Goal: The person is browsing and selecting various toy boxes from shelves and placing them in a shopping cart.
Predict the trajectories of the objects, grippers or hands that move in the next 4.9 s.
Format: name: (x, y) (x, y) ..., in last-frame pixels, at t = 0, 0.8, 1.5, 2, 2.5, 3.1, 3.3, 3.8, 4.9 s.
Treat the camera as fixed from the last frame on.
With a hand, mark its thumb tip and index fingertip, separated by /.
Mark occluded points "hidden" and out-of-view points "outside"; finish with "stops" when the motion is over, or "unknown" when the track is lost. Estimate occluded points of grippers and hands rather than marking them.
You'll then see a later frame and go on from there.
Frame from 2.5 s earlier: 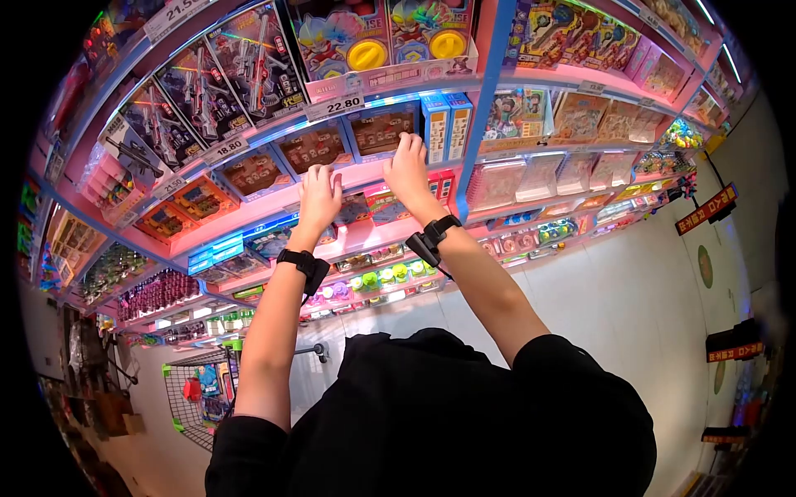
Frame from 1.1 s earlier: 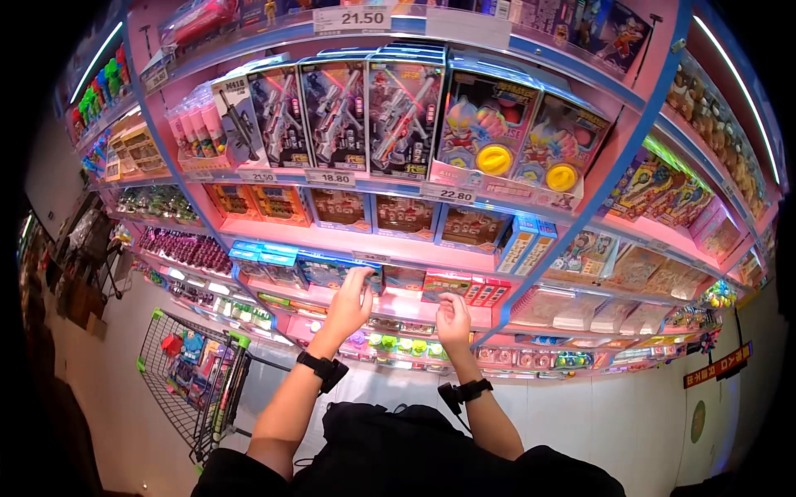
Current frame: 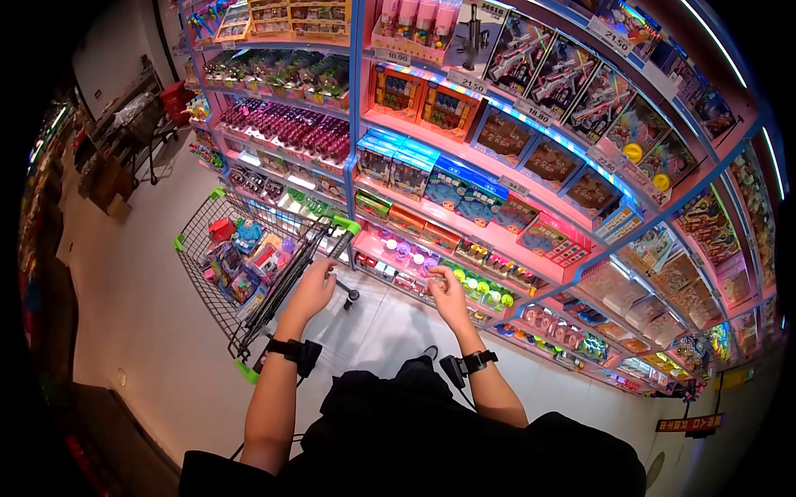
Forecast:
left hand: (333, 277)/(335, 265) (254, 359)/(251, 350) (280, 294)/(277, 287) (289, 286)/(286, 281) (272, 291)/(271, 290) (251, 294)/(249, 291) (253, 289)/(253, 289) (267, 296)/(270, 291) (255, 269)/(249, 263)
right hand: (430, 282)/(430, 271) (304, 304)/(299, 294) (343, 243)/(339, 234) (339, 220)/(335, 215) (322, 223)/(317, 217) (290, 256)/(292, 251) (284, 251)/(288, 247) (284, 253)/(289, 248) (270, 260)/(276, 258)

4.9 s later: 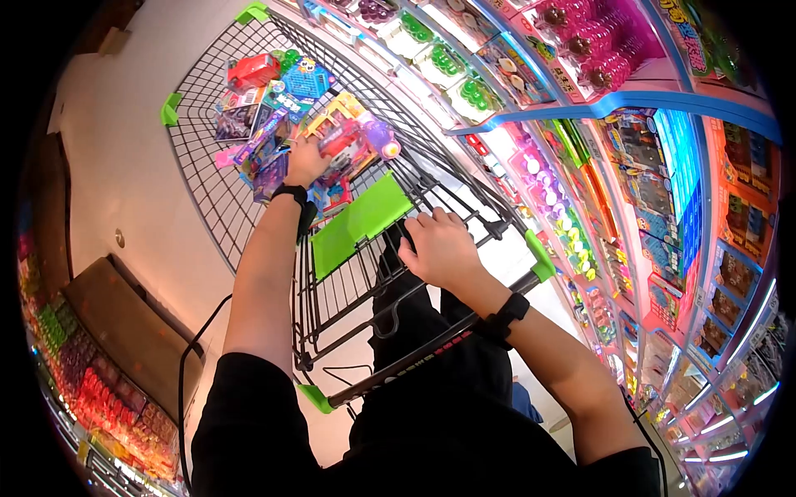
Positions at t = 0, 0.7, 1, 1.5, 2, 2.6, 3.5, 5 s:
pink toy disc gun box: (345, 145) (332, 182) (315, 179) (288, 147) (277, 193) (295, 206) (373, 252) (426, 235)
left hand: (327, 157)/(313, 140) (318, 180)/(309, 182) (291, 195)/(295, 195) (263, 204)/(269, 191) (269, 248)/(273, 237) (268, 262)/(274, 243) (242, 266)/(278, 212) (333, 288)/(333, 226)
right hand: (406, 242)/(416, 232) (406, 246)/(414, 240) (406, 246)/(415, 238) (403, 243)/(409, 209) (404, 249)/(401, 229) (396, 229)/(390, 177) (484, 285)/(456, 308) (509, 247)/(490, 224)

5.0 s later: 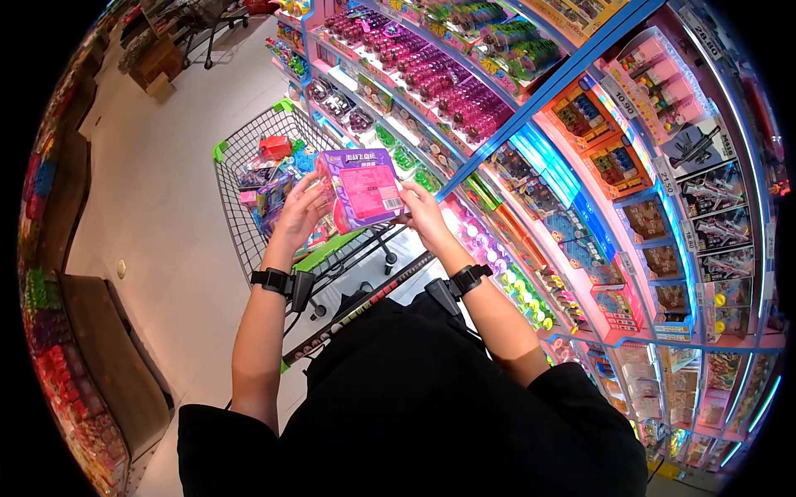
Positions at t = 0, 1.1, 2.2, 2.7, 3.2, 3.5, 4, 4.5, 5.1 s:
pink toy disc gun box: (362, 189) (378, 148) (508, 20) (564, 51) (647, 143) (656, 200) (722, 245) (765, 286) (758, 285)
left hand: (318, 185)/(323, 172) (334, 165)/(337, 150) (443, 25)/outside (503, 44)/outside (637, 177)/(626, 155) (647, 178)/(637, 167) (733, 221)/(727, 189) (776, 265)/(779, 229) (761, 260)/(768, 219)
right hand: (401, 190)/(394, 187) (426, 146)/(432, 132) (548, 56)/(558, 32) (593, 94)/(608, 70) (625, 226)/(651, 187) (674, 236)/(685, 216) (729, 273)/(735, 248) (766, 316)/(777, 298) (760, 317)/(778, 297)

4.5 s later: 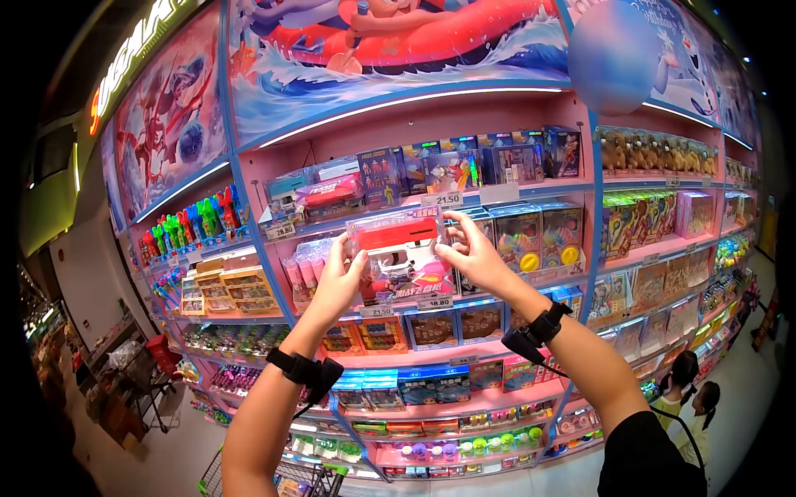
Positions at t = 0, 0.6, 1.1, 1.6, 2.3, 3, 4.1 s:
pink toy disc gun box: (400, 257) (404, 266) (360, 281) (317, 277) (274, 248) (262, 184) (266, 183)
pink toy disc gun box: (330, 195) (330, 195) (330, 195) (330, 195) (310, 204) (317, 195) (313, 198)
left hand: (365, 252)/(356, 235) (369, 269)/(354, 247) (329, 287)/(312, 267) (293, 283)/(281, 264) (263, 245)/(259, 228) (245, 183)/(238, 164) (247, 180)/(240, 163)
right hand: (436, 248)/(441, 216) (439, 258)/(438, 214) (389, 267)/(388, 230) (329, 269)/(327, 244) (303, 218)/(298, 195) (339, 193)/(328, 176) (324, 166)/(325, 146)

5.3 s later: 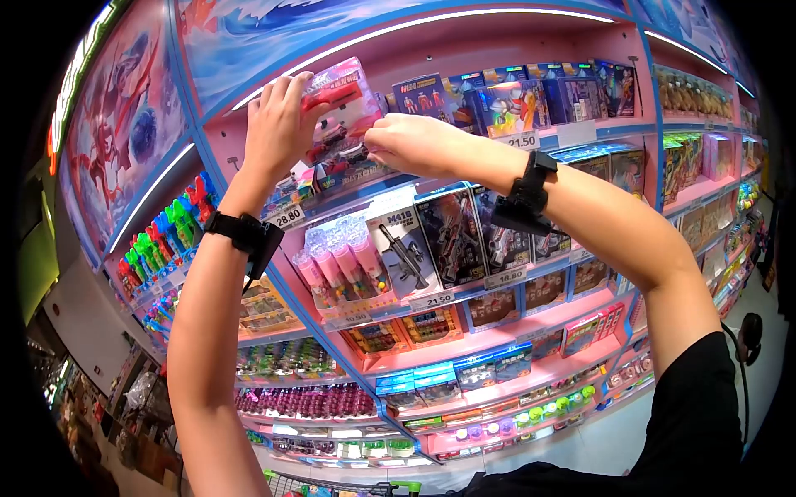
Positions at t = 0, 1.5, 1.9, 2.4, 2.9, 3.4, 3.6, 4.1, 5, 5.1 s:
pink toy disc gun box: (333, 109) (331, 138) (348, 146) (331, 143) (330, 142) (333, 143) (334, 142) (329, 143) (338, 145) (339, 140)
left hand: (323, 106)/(310, 75) (331, 114)/(323, 85) (329, 129)/(318, 114) (347, 179)/(336, 174) (348, 180)/(337, 177) (347, 180)/(337, 177) (349, 180)/(338, 174) (348, 180)/(338, 175) (349, 180)/(338, 173) (349, 181)/(342, 171)
right hand: (373, 158)/(377, 147) (334, 135)/(321, 103) (355, 126)/(344, 97) (358, 134)/(334, 101) (357, 152)/(330, 101) (350, 155)/(331, 110) (359, 158)/(323, 106) (362, 158)/(310, 109) (369, 168)/(350, 148) (375, 174)/(358, 154)

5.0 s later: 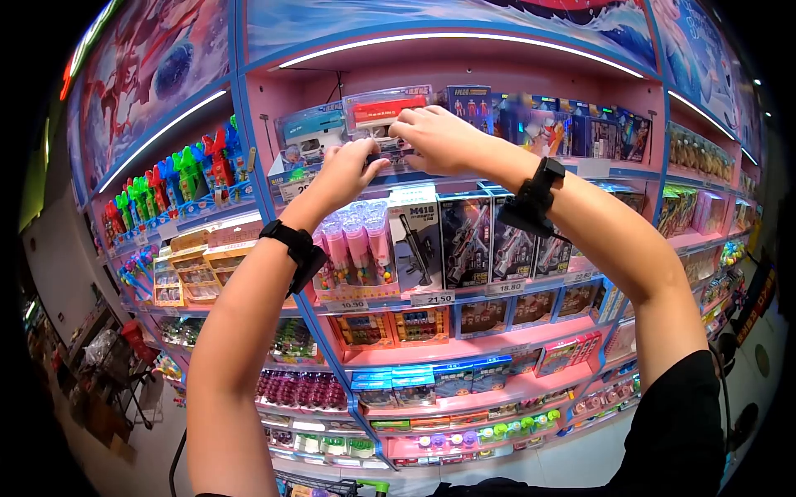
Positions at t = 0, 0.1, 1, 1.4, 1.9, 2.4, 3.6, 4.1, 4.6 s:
pink toy disc gun box: (388, 127) (390, 122) (399, 121) (401, 116) (412, 119) (417, 118) (405, 113) stops
blue Ultraman figure box: (469, 109) (469, 109) (469, 109) (469, 109) (469, 109) (469, 109) (469, 109) (477, 126) (464, 123)
left hand: (387, 163)/(375, 154) (387, 164)/(380, 153) (402, 107)/(409, 78) (410, 130)/(411, 84) (412, 131)/(411, 88) (412, 132)/(411, 83) (469, 138)/(471, 128) (489, 86)/(484, 74) (491, 95)/(455, 81)
right hand: (410, 156)/(396, 133) (413, 164)/(401, 141) (437, 175)/(419, 143) (414, 184)/(409, 152) (416, 188)/(413, 163) (433, 199)/(423, 162) (536, 202)/(531, 180) (558, 181)/(554, 165) (511, 133)/(508, 113)

